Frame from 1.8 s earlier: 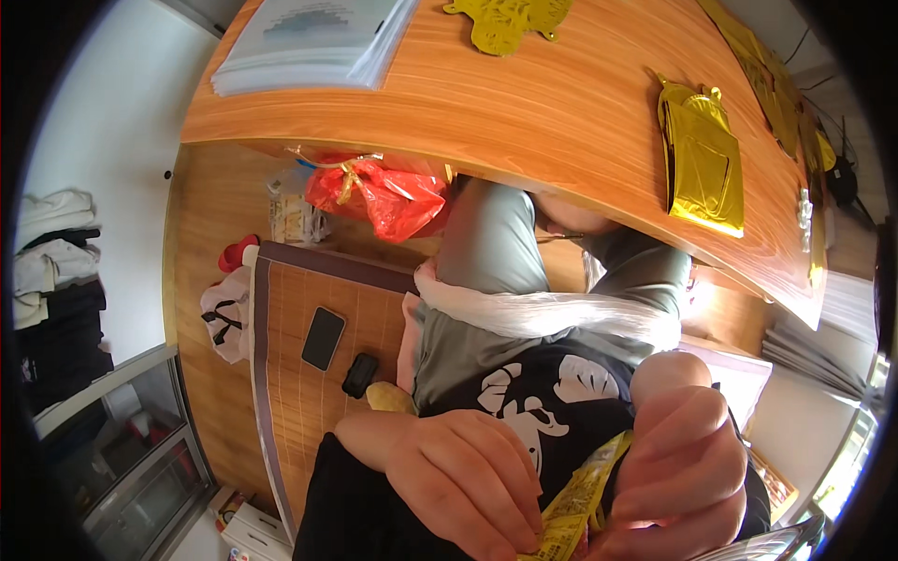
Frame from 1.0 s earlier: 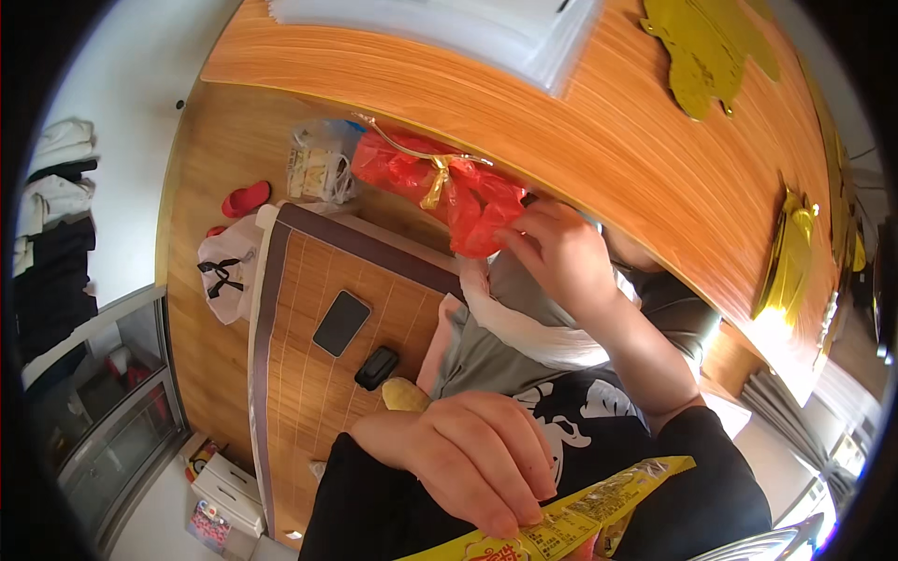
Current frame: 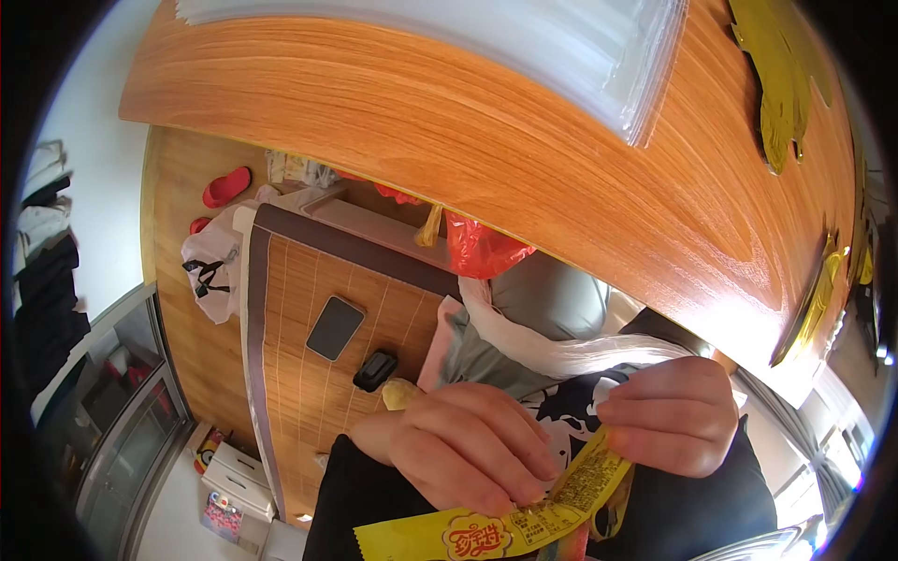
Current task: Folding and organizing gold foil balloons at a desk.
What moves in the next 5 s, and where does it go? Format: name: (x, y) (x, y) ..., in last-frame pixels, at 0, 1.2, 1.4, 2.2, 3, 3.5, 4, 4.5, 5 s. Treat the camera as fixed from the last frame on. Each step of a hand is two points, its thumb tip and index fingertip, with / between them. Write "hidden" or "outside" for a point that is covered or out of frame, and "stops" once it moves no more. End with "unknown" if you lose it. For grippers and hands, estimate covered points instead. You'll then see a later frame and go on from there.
yellow candy strip packet: (530, 525) (540, 525) (543, 528) (569, 532) (724, 441) (704, 428) (683, 410) (684, 420) (700, 439)
left hand: (488, 515)/(500, 508) (505, 492)/(517, 471) (505, 498)/(514, 478) (514, 516)/(517, 512) (659, 407)/(671, 350) (735, 385)/(739, 370) (750, 366)/(747, 354) outside outside
right hand: (612, 440)/(615, 434) (592, 419)/(580, 412) (583, 421)/(567, 418) (589, 447)/(570, 448) (702, 411)/(710, 406) (692, 442)/(690, 440) (674, 414)/(671, 414) (672, 420)/(669, 422) (725, 395)/(724, 399)

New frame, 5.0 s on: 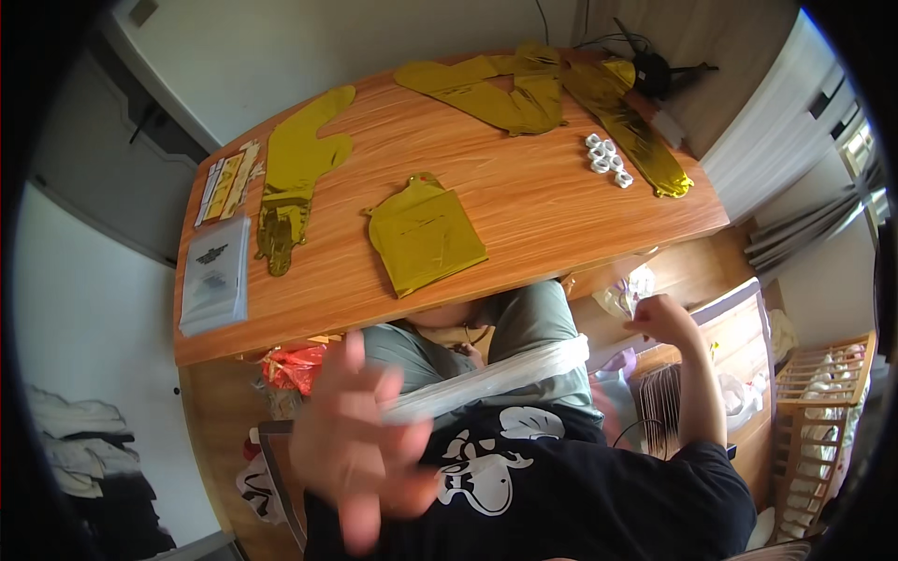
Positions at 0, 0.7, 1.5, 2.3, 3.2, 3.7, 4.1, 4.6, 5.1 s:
folded gold foil balloon: (425, 236) (416, 234) (424, 255) (437, 263) (443, 266) stops
left hand: (391, 526)/(400, 456) (421, 248)/(404, 209) (450, 333)/(436, 259) (406, 239)/(370, 186) (450, 227)/(454, 193) (450, 223)/(448, 191) (443, 218)/(446, 192) (443, 216)/(445, 182) (444, 219)/(447, 182)
right hand: (635, 319)/(640, 322) (437, 230)/(431, 201) (445, 261)/(442, 211) (484, 246)/(483, 201) (487, 212)/(474, 202) (483, 209)/(462, 203) (472, 212)/(459, 204) (470, 210)/(461, 200) (467, 219)/(454, 212)

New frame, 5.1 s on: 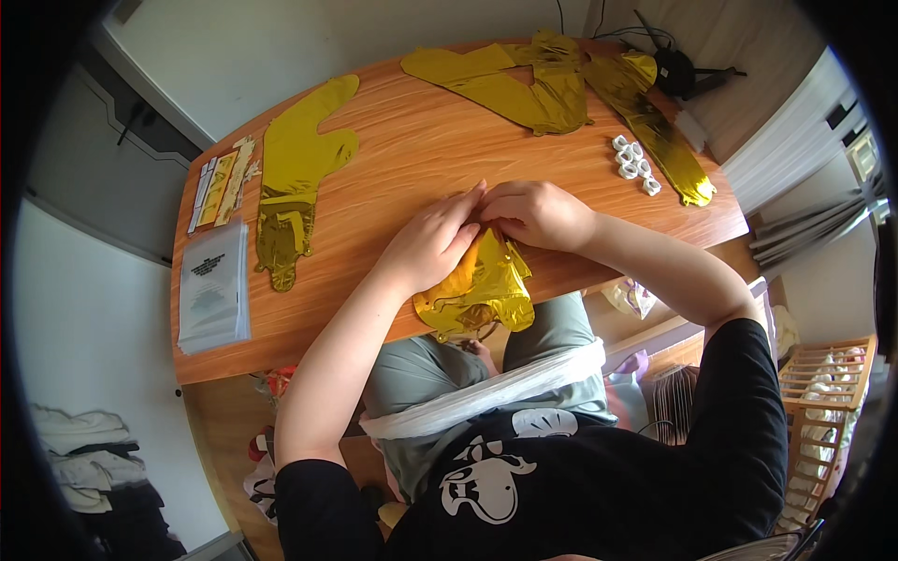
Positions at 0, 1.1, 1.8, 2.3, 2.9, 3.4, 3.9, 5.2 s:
folded gold foil balloon: (476, 280) (476, 280) (475, 278) (469, 279) (470, 278) (472, 276) (468, 273) (462, 267)
left hand: (476, 225)/(479, 184) (468, 230)/(486, 191) (466, 230)/(491, 192) (465, 231)/(483, 188) (476, 241)/(490, 196) (490, 280)/(491, 194) (490, 253)/(491, 187) (459, 251)/(479, 203)
right hand: (500, 225)/(486, 218) (514, 249)/(502, 239) (506, 250)/(502, 239) (509, 252)/(503, 241) (516, 264)/(503, 244) (529, 277)/(513, 261) (528, 285)/(513, 265) (477, 245)/(478, 232)

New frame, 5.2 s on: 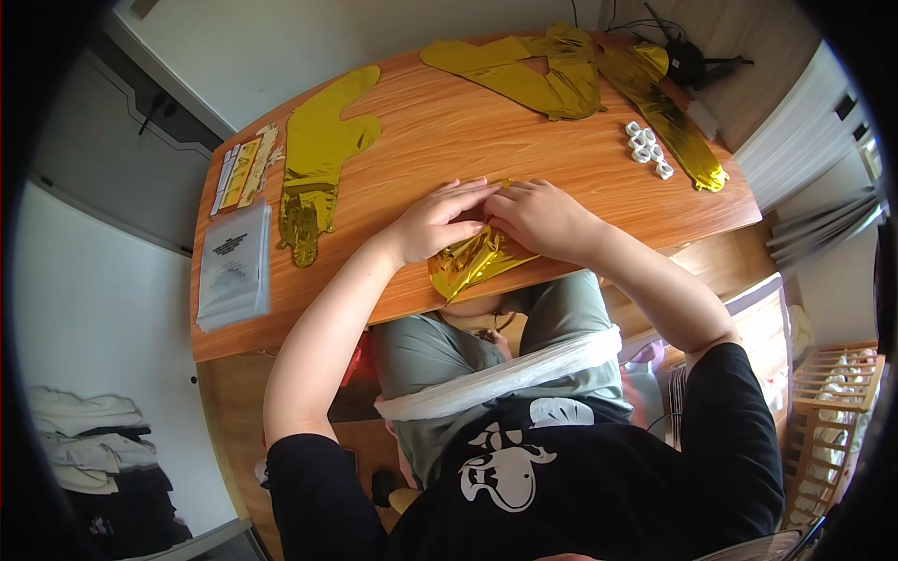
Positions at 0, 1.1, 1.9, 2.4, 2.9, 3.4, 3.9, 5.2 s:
folded gold foil balloon: (480, 245) (486, 253) (481, 230) (483, 230) (481, 222) (482, 213) (481, 216) (472, 221)
left hand: (477, 230)/(496, 185) (475, 231)/(488, 196) (465, 213)/(469, 176) (463, 213)/(468, 174) (466, 210)/(470, 171) (466, 207)/(471, 170) (455, 211)/(457, 178) (430, 269)/(438, 182)
right hand: (494, 224)/(495, 212) (513, 264)/(516, 241) (504, 255)/(490, 212) (521, 276)/(478, 207) (521, 257)/(498, 245) (512, 250)/(493, 240) (488, 211)/(486, 201) (478, 210)/(483, 201)

